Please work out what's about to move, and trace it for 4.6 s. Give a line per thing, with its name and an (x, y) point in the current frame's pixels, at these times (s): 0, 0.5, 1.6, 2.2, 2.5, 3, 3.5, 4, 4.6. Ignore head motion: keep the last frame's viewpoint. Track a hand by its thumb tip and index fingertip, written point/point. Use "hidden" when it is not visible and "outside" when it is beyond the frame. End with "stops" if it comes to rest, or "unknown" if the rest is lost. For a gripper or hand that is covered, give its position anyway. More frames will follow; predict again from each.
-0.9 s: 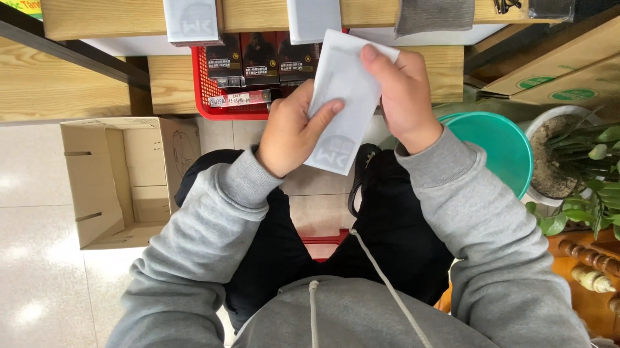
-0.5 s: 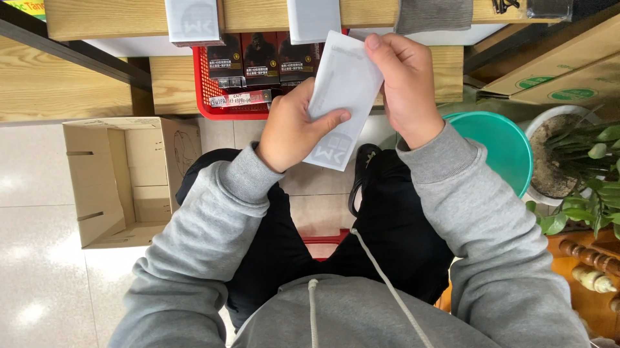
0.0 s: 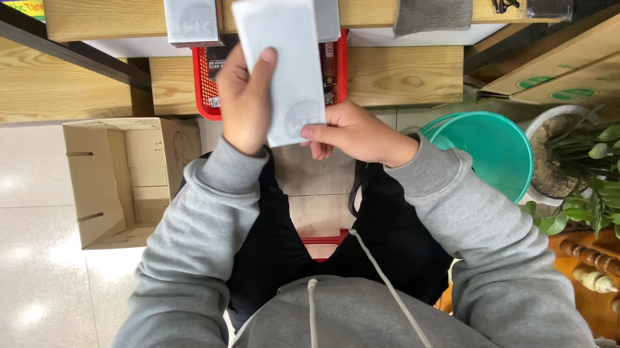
white paper sleeve with logo: (284, 70) (300, 43) outside stops
white paper sleeve: (326, 15) (326, 15) (326, 15) outside outside outside (324, 10) (312, 72) (315, 89)
left hand: (269, 52)/(274, 52) (291, 74)/(259, 28) (175, 2)/outside (321, 35)/(301, 3) (317, 50)/(303, 1) (320, 40)/outside (295, 14)/outside (277, 40)/(336, 12) (300, 63)/(355, 79)
right hand: (304, 132)/(313, 153) (315, 91)/(315, 114) (309, 134)/(306, 121) (321, 22)/(337, 22) (323, 24)/(336, 20) (328, 17)/(336, 15) (343, 45)/(345, 46) (304, 130)/(312, 150) (309, 136)/(306, 127)

